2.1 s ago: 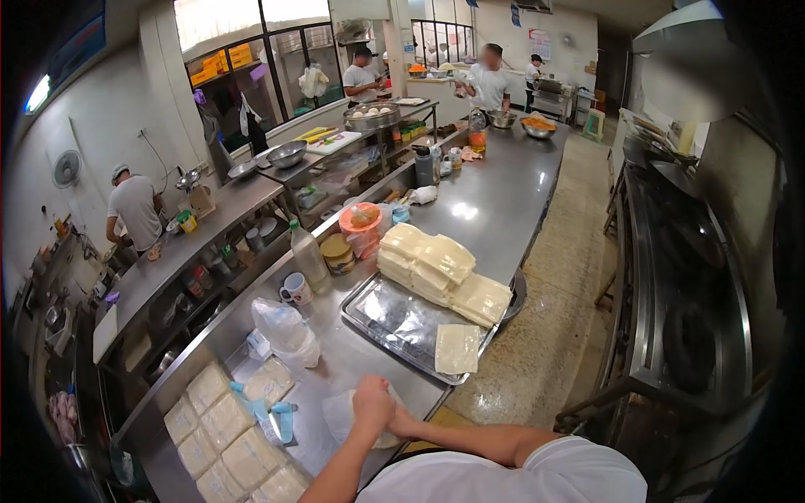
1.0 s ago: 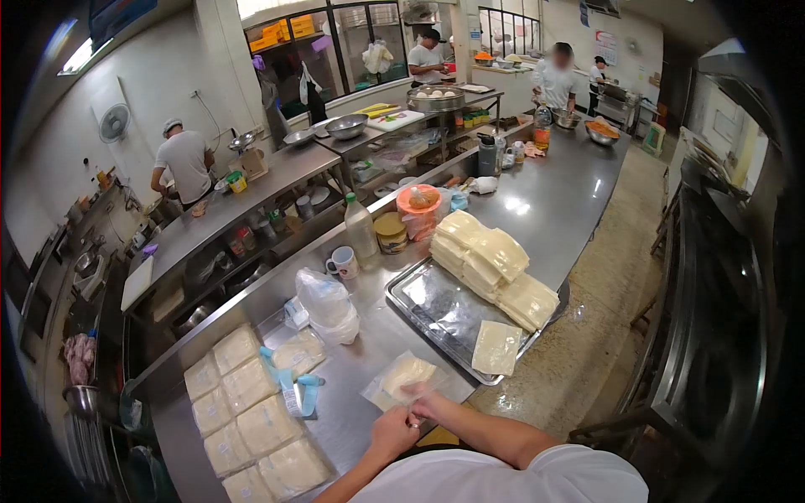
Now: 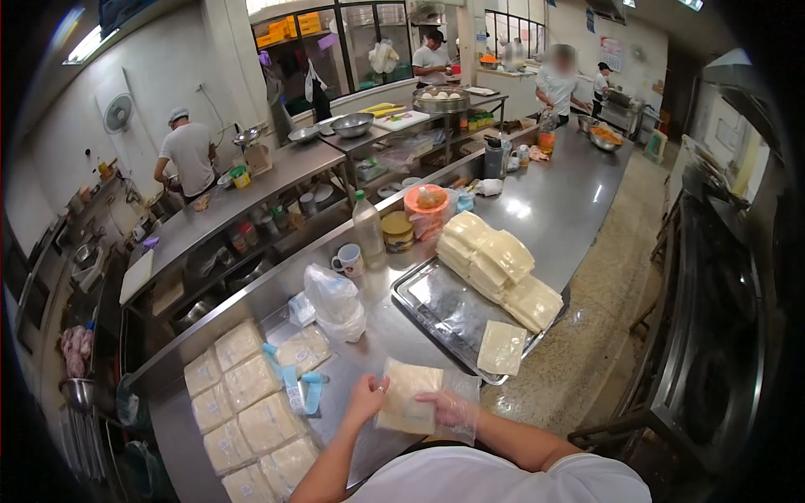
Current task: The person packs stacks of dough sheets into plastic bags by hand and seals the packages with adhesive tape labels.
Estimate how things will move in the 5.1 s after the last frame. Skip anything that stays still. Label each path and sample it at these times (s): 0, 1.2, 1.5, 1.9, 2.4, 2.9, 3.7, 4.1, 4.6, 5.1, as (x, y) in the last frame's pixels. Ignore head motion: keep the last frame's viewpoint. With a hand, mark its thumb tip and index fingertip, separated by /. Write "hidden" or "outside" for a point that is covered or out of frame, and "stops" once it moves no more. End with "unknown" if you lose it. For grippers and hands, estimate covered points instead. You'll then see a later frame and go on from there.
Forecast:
dough sheet stack in clear plastic bag: (411, 396) (416, 361) (404, 391) (412, 393) (426, 395) (395, 385) (394, 383) (397, 382) (403, 385) (413, 407)
left hand: (381, 377)/(378, 383) (456, 404)/(445, 396) (440, 406)/(436, 406) (388, 388)/(382, 385) (390, 395)/(392, 404) (387, 409)/(381, 410) (390, 421)/(392, 419) (394, 421)/(395, 419) (396, 408)/(393, 400) (389, 407)/(378, 412)
right hand: (415, 399)/(407, 396) (420, 366)/(413, 367) (412, 391)/(406, 394) (420, 396)/(407, 395) (440, 382)/(422, 383) (398, 415)/(391, 391) (377, 395)/(373, 378) (386, 381)/(403, 357) (396, 391)/(408, 364) (396, 417)/(402, 387)

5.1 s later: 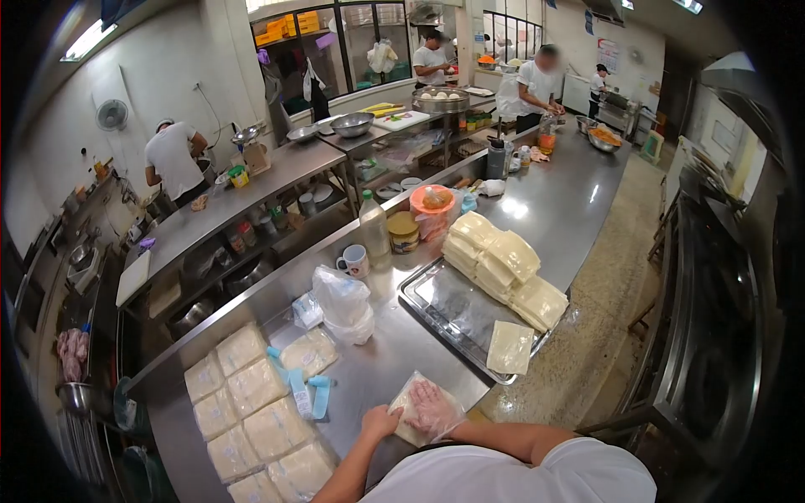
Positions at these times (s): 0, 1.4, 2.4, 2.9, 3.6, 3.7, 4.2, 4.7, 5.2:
dough sheet stack in clear plastic bag: (424, 409) (395, 395) (384, 400) (370, 407) (350, 467) (323, 476) outside outside outside
left hand: (400, 410)/(388, 415) (398, 439)/(392, 433) (421, 435)/(414, 412) (400, 416)/(390, 394) (340, 449)/(364, 436) (319, 466)/(340, 451) (236, 502)/(246, 492) outside/(223, 502) outside
right hand: (407, 420)/(413, 389) (435, 421)/(437, 408) (422, 387)/(425, 383) (397, 399)/(401, 402) (345, 426)/(354, 424) (321, 429)/(330, 428) (215, 479)/(214, 471) (236, 491)/(239, 475) (258, 495)/(249, 476)

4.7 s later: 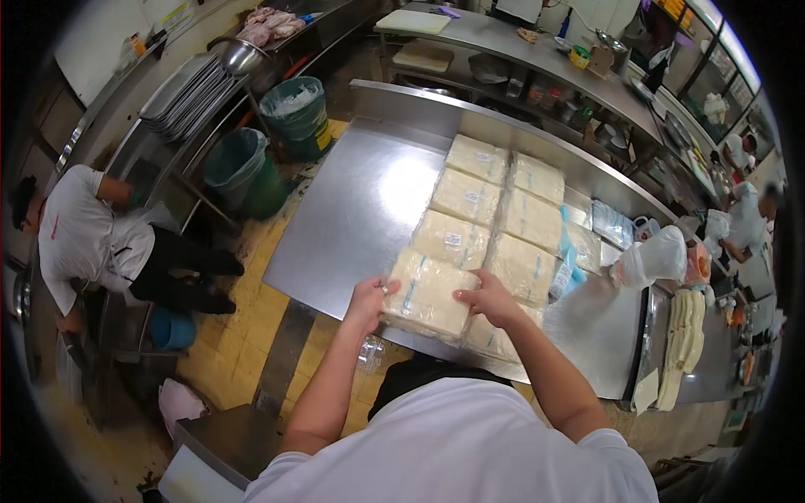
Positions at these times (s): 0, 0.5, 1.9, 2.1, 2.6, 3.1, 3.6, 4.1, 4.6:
dough sheet stack in clear plastic bag: (430, 296) (430, 303) (474, 308) stops
clear plastic bag: hidden hidden (680, 261) (690, 262) (683, 325) (653, 359) (653, 373) (677, 364) (664, 390)
left hand: (400, 284)/(401, 283) (398, 298)/(390, 295) (624, 354)/(620, 348) (618, 349)/(615, 343) (653, 337)/(651, 332) (643, 343)/(641, 341) (657, 352)/(650, 359) (677, 360)/(680, 345) (670, 375)/(670, 369)
right hand: (456, 294)/(464, 278) (459, 312)/(472, 289) (688, 247)/(686, 248) (701, 246)/(697, 247) (703, 332)/(699, 329) (663, 381)/(662, 377) (665, 383)/(660, 381) (669, 393)/(678, 386) (677, 389)/(682, 384)

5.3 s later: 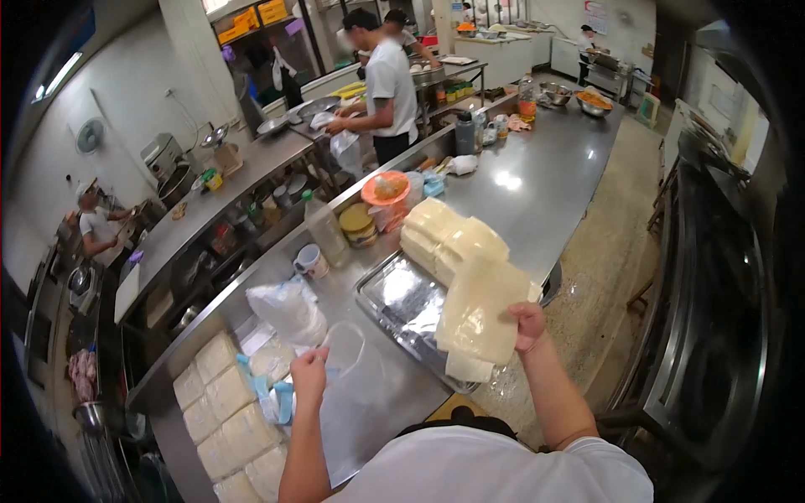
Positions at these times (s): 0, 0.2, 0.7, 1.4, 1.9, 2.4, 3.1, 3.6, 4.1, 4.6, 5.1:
stack of pale dough sheets: (483, 309) (419, 364) (398, 388) (385, 378) (366, 412) (380, 370) (382, 380) (367, 399) (365, 403) (370, 381) (374, 378)
clear plastic bag: (353, 362) (350, 358) (344, 358) (346, 375) (337, 394) (351, 377) (370, 389) (363, 401) (362, 405) (371, 385) (377, 379)
left hand: (324, 352)/(325, 351) (325, 344)/(324, 341) (355, 400)/(353, 385) (358, 406)/(353, 400) (380, 395)/(380, 385) (371, 408)/(367, 411) (385, 404)/(379, 403) (394, 396)/(391, 395) (410, 403)/(402, 399) (399, 431)/(387, 421) (396, 428)/(392, 430)
right hand: (511, 309)/(491, 294) (436, 371)/(415, 351) (399, 390)/(391, 378) (381, 387)/(381, 368) (362, 401)/(358, 386) (380, 376)/(375, 362) (381, 389)/(375, 391) (372, 401)/(367, 407) (370, 403)/(366, 412) (376, 376)/(370, 379) (375, 374)/(369, 371)

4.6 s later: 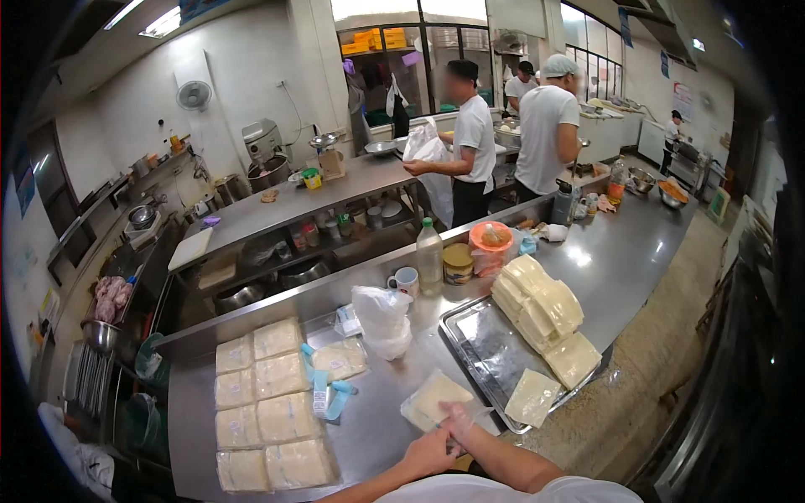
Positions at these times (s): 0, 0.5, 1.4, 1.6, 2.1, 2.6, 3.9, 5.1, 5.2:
stack of pale dough sheets: (438, 401) (435, 402) (416, 430) (410, 443) (433, 436) (397, 418) (400, 410) (408, 416) (409, 422)
clear plastic bag: (440, 404) (440, 403) (426, 432) (421, 447) (437, 440) (399, 420) (404, 420) (411, 428) (412, 432)
left hand: (459, 449)/(448, 439) (455, 447)/(449, 448) (400, 399)/(401, 410) (385, 400)/(393, 414) (374, 436)/(369, 446) (432, 434)/(434, 425) (388, 445)/(381, 446) (405, 456)/(411, 468) (396, 458)/(412, 462)
right hand: (444, 398)/(435, 400) (440, 397)/(433, 394) (420, 432)/(417, 421) (405, 448)/(409, 434) (431, 438)/(432, 428) (400, 429)/(394, 417) (410, 452)/(405, 434) (439, 447)/(447, 451) (442, 447)/(446, 453)

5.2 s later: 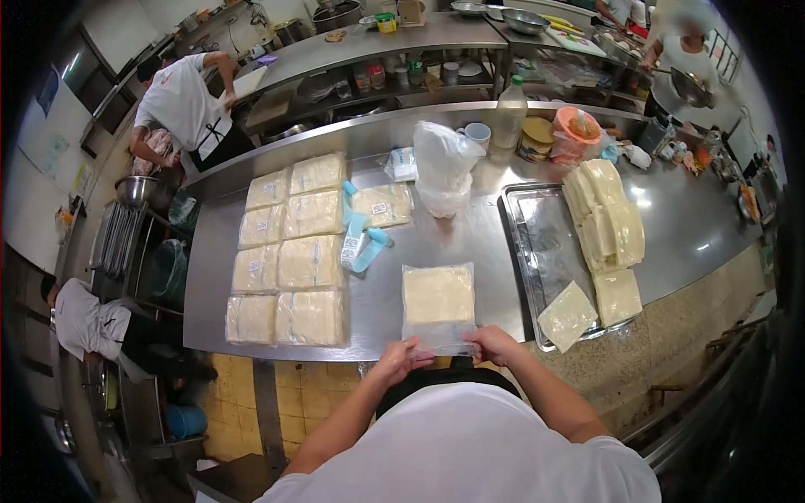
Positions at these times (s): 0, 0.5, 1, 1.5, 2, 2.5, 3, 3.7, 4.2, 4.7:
stack of pale dough sheets: (438, 296) (436, 297) (362, 287) (265, 263) (265, 269) (253, 268) stops
clear plastic bag: (438, 307) (436, 297) (362, 287) (265, 263) (265, 269) (253, 268) stops
clear plastic bag: hidden hidden hidden hidden hidden hidden hidden (437, 154) (463, 136) (498, 299)
left hand: (414, 334)/(428, 343) (458, 337)/(451, 303) (336, 284)/(348, 275) (222, 266)/(233, 259) (231, 279)/(228, 276) (260, 284)/(258, 275) (338, 256)/(342, 246) (442, 256)/(441, 249) (436, 235)/(442, 230) (473, 287)/(480, 297)
right hand: (464, 336)/(465, 344) (464, 293)/(473, 286) (353, 261)/(356, 251) (251, 261)/(254, 257) (262, 266)/(269, 253) (262, 271)/(261, 258) (372, 200)/(379, 199) (445, 130)/(449, 135) (548, 91)/(536, 105) (556, 303)/(546, 304)

